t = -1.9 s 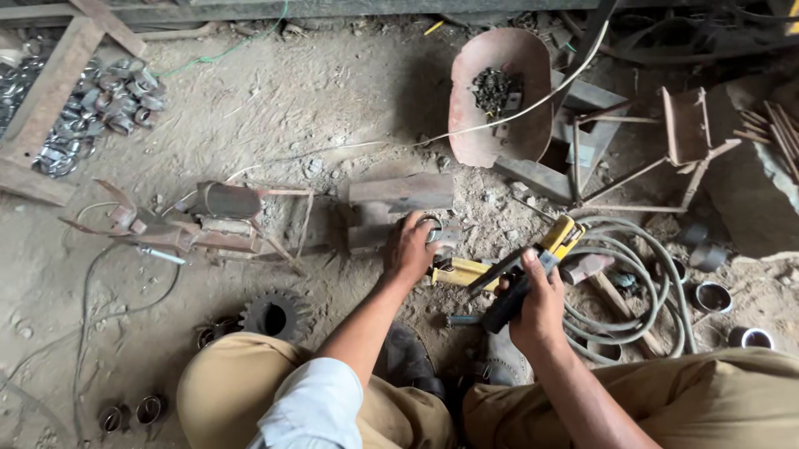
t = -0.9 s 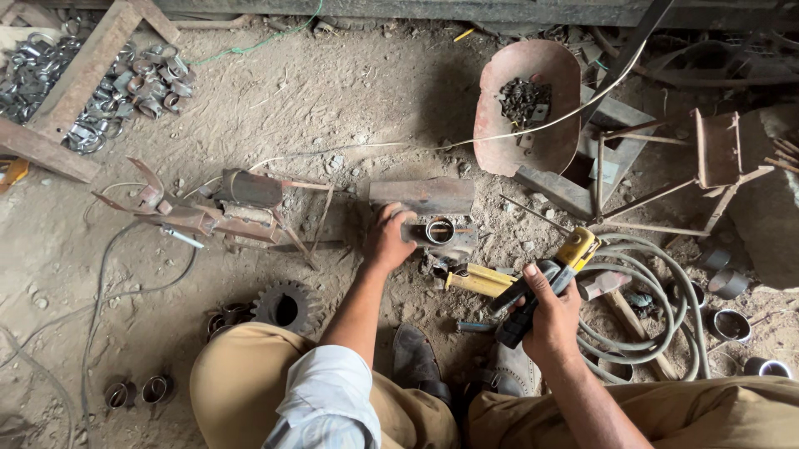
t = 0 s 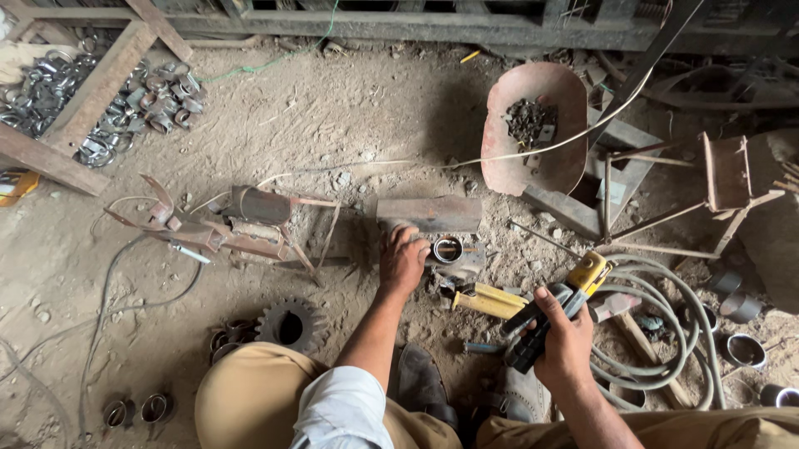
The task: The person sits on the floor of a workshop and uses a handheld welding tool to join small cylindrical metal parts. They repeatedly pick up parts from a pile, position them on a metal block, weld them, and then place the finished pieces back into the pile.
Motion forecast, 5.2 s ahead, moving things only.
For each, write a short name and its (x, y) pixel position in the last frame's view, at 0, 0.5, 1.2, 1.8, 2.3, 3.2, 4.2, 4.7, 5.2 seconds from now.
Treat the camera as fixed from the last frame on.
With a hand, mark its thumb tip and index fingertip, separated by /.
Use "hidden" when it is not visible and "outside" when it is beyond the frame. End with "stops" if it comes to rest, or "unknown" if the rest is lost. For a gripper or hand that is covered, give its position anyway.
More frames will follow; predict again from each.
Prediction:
yellow and black welding electrode holder: (569, 299) (580, 295) (575, 299) (574, 299) (577, 298) (574, 295) (564, 297) (556, 297) (526, 304)
left hand: (432, 248)/(432, 241) (413, 246)/(420, 234) (434, 250)/(435, 242) (430, 251)/(431, 242) (412, 239)/(417, 225) (440, 251)/(437, 236) (438, 248)/(437, 240) (437, 246)/(436, 230) (444, 263)/(440, 248)
right hand: (542, 292)/(553, 293) (558, 294)/(566, 292) (552, 297)/(559, 296) (551, 297)/(559, 299) (553, 295)/(561, 295) (553, 294)/(561, 293) (538, 297)/(548, 295) (532, 298)/(541, 295) (502, 304)/(513, 305)

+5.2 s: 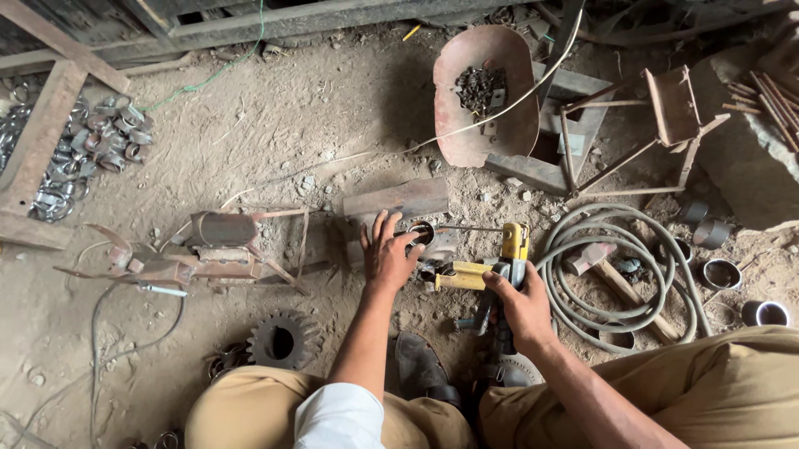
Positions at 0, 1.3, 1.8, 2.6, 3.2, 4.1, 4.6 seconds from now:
yellow and black welding electrode holder: (512, 269) (502, 275) (505, 276) (503, 275) (499, 275) stops
left hand: (427, 245)/(420, 231) (419, 252)/(412, 238) (413, 250)/(410, 237) (412, 249)/(410, 241) (420, 246)/(415, 234) (419, 251)/(411, 238) (419, 241)/(400, 238)
right hand: (488, 275)/(500, 273) (482, 279)/(492, 272) (484, 281)/(492, 269) (478, 282)/(489, 273) (477, 284)/(488, 274) stops

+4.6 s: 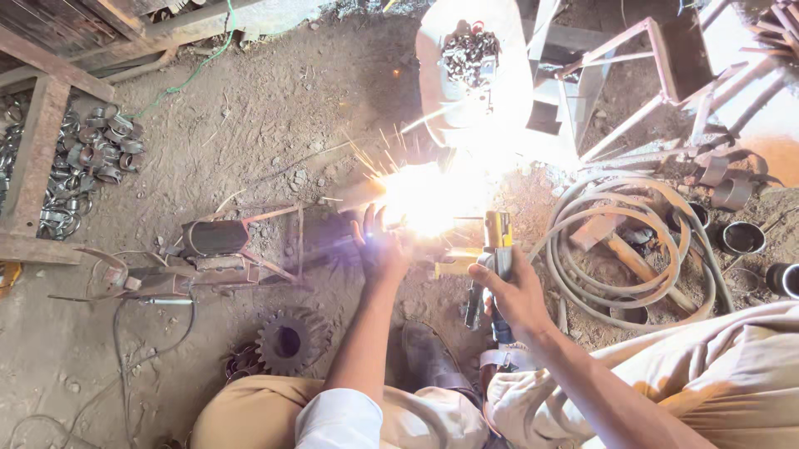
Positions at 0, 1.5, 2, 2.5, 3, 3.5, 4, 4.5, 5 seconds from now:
yellow and black welding electrode holder: (498, 257) (512, 250) (498, 256) (501, 258) (516, 250) (512, 251) (503, 254) (505, 254) (511, 249)
left hand: (420, 226)/(400, 224) (410, 239)/(407, 232) (412, 238)/(399, 213) (414, 236)/(398, 213) (415, 232)/(402, 212) (413, 236)/(400, 215) (412, 236)/(403, 222) (407, 227)/(403, 224) (398, 224)/(402, 217)
right hand: (473, 268)/(485, 258) (482, 254)/(497, 248) (475, 264)/(486, 254) (476, 268)/(487, 256) (489, 258)/(502, 251) (487, 257)/(500, 247) (478, 262)/(490, 255) (480, 260)/(491, 255) (485, 256)/(497, 252)

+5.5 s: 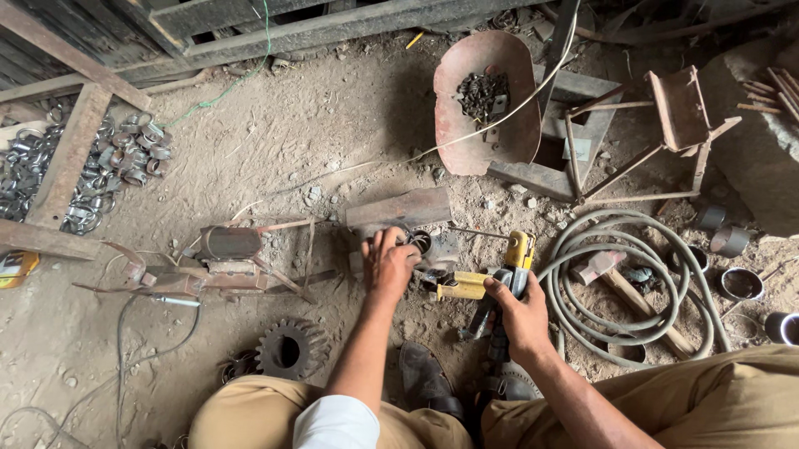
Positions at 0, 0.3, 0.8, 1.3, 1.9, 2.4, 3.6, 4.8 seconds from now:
left hand: (422, 258)/(420, 252) (423, 251)/(423, 243) (426, 252)/(422, 248) (429, 253)/(430, 243) (430, 263)/(432, 243) (433, 271)/(430, 244) (429, 263)/(430, 243) (428, 287)/(425, 265)

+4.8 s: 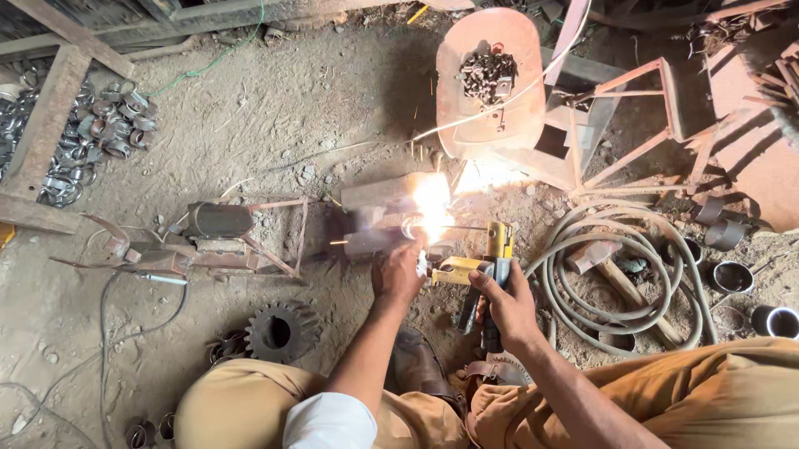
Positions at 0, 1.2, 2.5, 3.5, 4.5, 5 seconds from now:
yellow and black welding electrode holder: (498, 267) (500, 264) (515, 262) (496, 268) (514, 266) (523, 258)
left hand: (421, 271)/(419, 249) (423, 245)/(423, 239) (421, 245)/(420, 242) (420, 244)/(419, 240) (422, 236)/(421, 226) (422, 224)/(423, 226)
right hand: (475, 274)/(485, 266) (476, 272)/(486, 264) (498, 263)/(505, 259) (475, 274)/(484, 264) (496, 266)/(503, 261) (503, 259)/(511, 254)

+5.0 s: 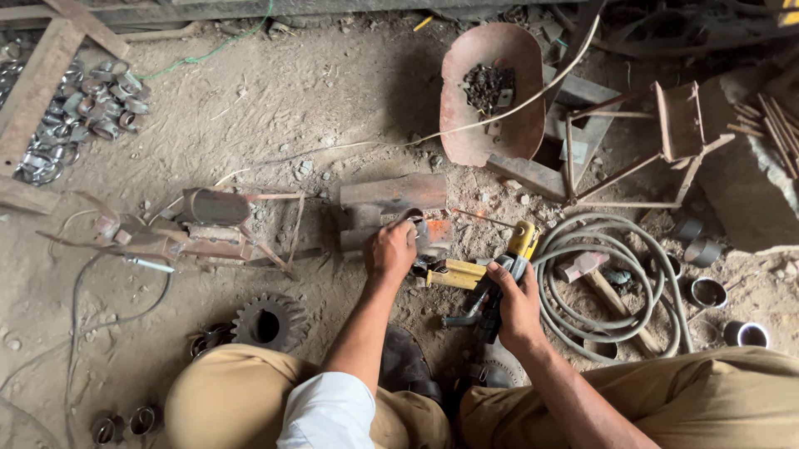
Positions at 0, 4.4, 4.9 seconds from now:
short metal ring with tab: (415, 221) outside outside
left hand: (416, 227)/(417, 228) (185, 411)/(172, 407) (179, 417)/(169, 418)

